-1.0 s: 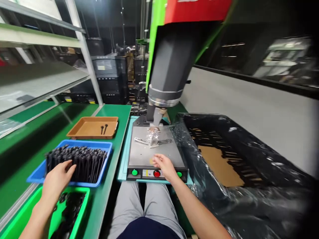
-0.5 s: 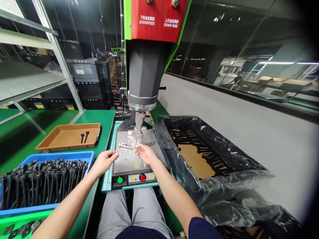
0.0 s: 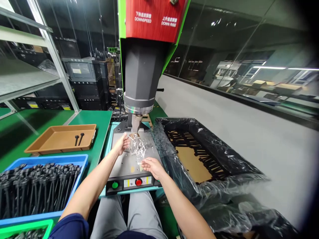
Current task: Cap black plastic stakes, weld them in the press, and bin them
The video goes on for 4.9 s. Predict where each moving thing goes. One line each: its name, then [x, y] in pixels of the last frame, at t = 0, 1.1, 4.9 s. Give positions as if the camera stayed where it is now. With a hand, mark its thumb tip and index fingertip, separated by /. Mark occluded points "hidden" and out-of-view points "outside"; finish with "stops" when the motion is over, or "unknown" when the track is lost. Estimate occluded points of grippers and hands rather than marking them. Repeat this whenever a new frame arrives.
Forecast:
clear plastic film: [138, 147] [125, 143] [136, 143]
left hand: [126, 133]/[128, 138] [116, 143]/[115, 145] unknown
right hand: [143, 159]/[143, 162] [161, 144]/[156, 144] [125, 197]/[123, 195]

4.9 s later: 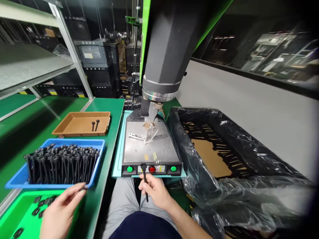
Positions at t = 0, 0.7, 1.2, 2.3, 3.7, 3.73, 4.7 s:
black plastic stake: [146, 182] [141, 180] [140, 180] [147, 180] [141, 145] [142, 145] [152, 128]
small black plastic cap: hidden [137, 170] [136, 170] [145, 170] hidden hidden [151, 123]
right hand: [143, 182]/[139, 180] [144, 184]/[138, 184] [143, 185]/[139, 191] [148, 186]/[144, 191] [135, 145]/[139, 138] [138, 144]/[142, 137] [150, 125]/[150, 121]

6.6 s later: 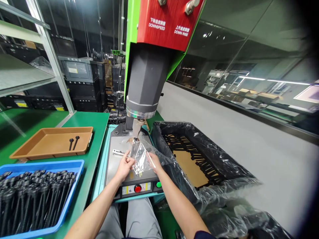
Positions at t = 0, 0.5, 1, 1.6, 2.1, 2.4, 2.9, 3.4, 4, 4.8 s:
clear plastic film: [140, 156] [142, 156] [141, 154] [139, 151] [135, 146] [137, 136] [123, 134] [132, 139] [132, 145] [137, 145]
left hand: [136, 159]/[129, 150] [138, 163]/[133, 154] [138, 162]/[135, 155] [131, 143]/[131, 144] [124, 133]/[125, 132] [120, 132]/[118, 131] [119, 141]/[116, 143] [118, 139]/[117, 140] [120, 145]/[119, 147] [123, 147]/[122, 147]
right hand: [146, 154]/[144, 154] [142, 176]/[143, 162] [144, 175]/[140, 165] [148, 164]/[142, 163] [151, 156]/[148, 157] [157, 137]/[156, 138] [152, 136]/[151, 138] [152, 147]/[155, 144] [155, 147]/[158, 144] [154, 148]/[156, 146]

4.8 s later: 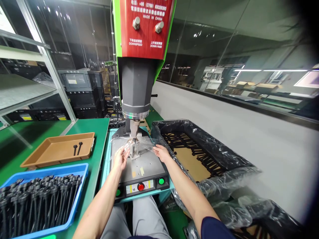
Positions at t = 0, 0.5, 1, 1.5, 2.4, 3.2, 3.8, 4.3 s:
clear plastic film: [137, 145] [136, 146] [130, 143] [128, 146] [127, 147] [128, 148] [133, 149] [132, 148]
left hand: [124, 148]/[122, 148] [120, 147]/[123, 149] [118, 142]/[118, 142] [110, 151]/[110, 152] [106, 153]/[106, 152] [109, 154]/[114, 155] [130, 154]/[128, 153] [131, 155]/[128, 152]
right hand: [153, 147]/[156, 145] [152, 147]/[155, 147] [154, 140]/[157, 136] [152, 148]/[154, 143] [150, 145]/[150, 141] [152, 144]/[149, 143] [154, 138]/[148, 140] [153, 136]/[148, 137]

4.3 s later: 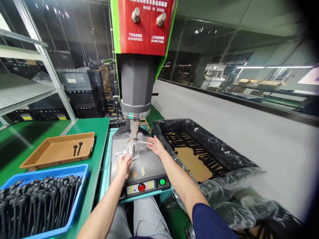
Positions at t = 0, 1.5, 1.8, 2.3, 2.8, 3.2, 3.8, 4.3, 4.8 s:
left hand: [132, 156]/[129, 152] [117, 190]/[110, 182] [117, 192]/[111, 182] [116, 192]/[110, 181] unknown
right hand: [154, 136]/[149, 137] [163, 182]/[164, 176] [164, 183]/[165, 176] [166, 184]/[165, 175] [166, 184]/[165, 175] [165, 183]/[165, 175] [157, 180]/[156, 175] [137, 152]/[136, 145] [135, 141]/[134, 139]

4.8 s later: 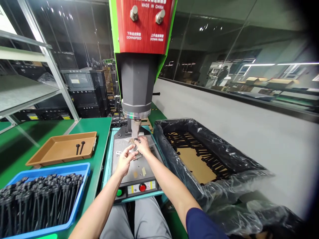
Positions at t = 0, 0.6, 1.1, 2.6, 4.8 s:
black plastic stake: [137, 145] [153, 164] [154, 173] [114, 197] hidden
small black plastic cap: [137, 139] [154, 152] [151, 165] [111, 184] hidden
left hand: [135, 152]/[134, 146] [140, 158]/[138, 151] [142, 175]/[142, 171] [109, 195]/[108, 196] outside
right hand: [136, 141]/[136, 138] [154, 151]/[154, 149] [150, 170]/[149, 161] [114, 205]/[115, 200] unknown

